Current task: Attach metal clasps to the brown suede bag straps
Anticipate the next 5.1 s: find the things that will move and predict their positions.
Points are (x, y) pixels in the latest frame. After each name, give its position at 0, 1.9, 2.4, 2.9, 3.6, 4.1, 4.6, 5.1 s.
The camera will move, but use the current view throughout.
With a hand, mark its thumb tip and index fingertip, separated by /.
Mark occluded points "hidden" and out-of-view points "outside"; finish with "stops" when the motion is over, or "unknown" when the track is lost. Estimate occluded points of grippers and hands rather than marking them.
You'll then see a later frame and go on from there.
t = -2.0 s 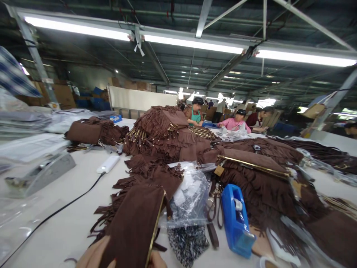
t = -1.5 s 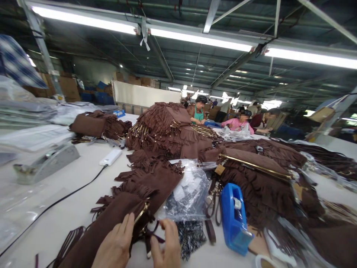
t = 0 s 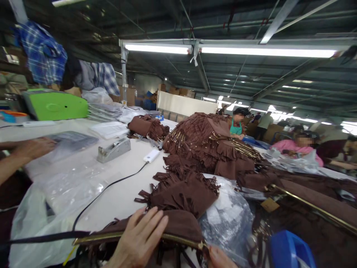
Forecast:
brown suede fringed bag with gold trim: (153, 242) (189, 235) (190, 239) (192, 249) (193, 253) (191, 248) (190, 249) (187, 252)
right hand: (211, 240)/(207, 254) (198, 227)/(190, 225) (208, 224)/(200, 229) (205, 233)/(199, 249) (205, 238)/(200, 248) (201, 237)/(200, 249) (201, 239)/(199, 248) (201, 238)/(198, 246)

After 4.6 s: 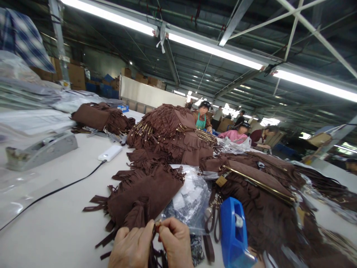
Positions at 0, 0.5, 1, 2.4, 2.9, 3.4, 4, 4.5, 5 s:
brown suede fringed bag with gold trim: (150, 243) (148, 246) (144, 248) (144, 266) (154, 267) outside outside (152, 267) (152, 267)
left hand: (143, 237)/(151, 222) (150, 227)/(149, 243) (151, 227)/(145, 250) (149, 234)/(145, 263) (147, 242)/(147, 265) (145, 246)/(145, 264) (142, 253)/(149, 248) (138, 259)/(146, 240) (140, 253)/(148, 244)
right hand: (162, 228)/(159, 238) (163, 227)/(160, 235) (155, 224)/(151, 224) (157, 226)/(153, 237) (168, 220)/(169, 227) (153, 233)/(150, 241) (160, 237)/(154, 246) (158, 236)/(154, 247) (158, 241)/(157, 247)

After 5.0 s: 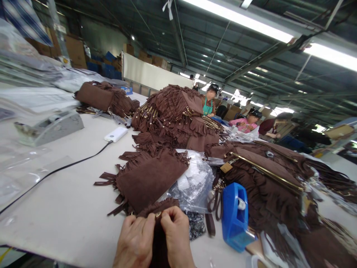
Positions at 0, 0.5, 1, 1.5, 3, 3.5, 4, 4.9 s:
brown suede fringed bag with gold trim: (158, 237) (157, 241) (157, 239) (153, 230) (153, 238) (161, 240) (157, 242) (159, 248)
left hand: (148, 225)/(155, 217) (151, 220)/(152, 230) (149, 218)/(149, 227) (145, 225)/(151, 216) (146, 216)/(146, 232) (151, 223)/(152, 239) unknown
right hand: (164, 216)/(164, 220) (159, 223)/(158, 229) (157, 210)/(152, 212) (157, 212)/(154, 219) (155, 212)/(153, 207) (149, 222)/(155, 218) (152, 220)/(155, 223) (152, 229)/(157, 230)

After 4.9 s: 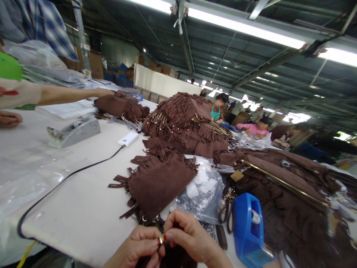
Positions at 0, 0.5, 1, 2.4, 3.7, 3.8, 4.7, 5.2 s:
brown suede fringed bag with gold trim: (172, 257) (167, 256) (169, 257) (172, 264) (173, 266) (173, 266) (165, 267) (157, 266)
left hand: (162, 242)/(164, 257) (162, 233)/(165, 248) (162, 243)/(170, 236) (168, 255)/outside (165, 255)/(170, 258) (166, 255)/(169, 260) (166, 234)/(162, 254) (167, 227)/(164, 237)
right hand: (165, 236)/(169, 237) (171, 223)/(167, 232) (173, 223)/(170, 243) (175, 248)/(169, 264) (178, 248)/(176, 264) (178, 247)/(176, 263) (173, 245)/(167, 260) (170, 238)/(161, 241)

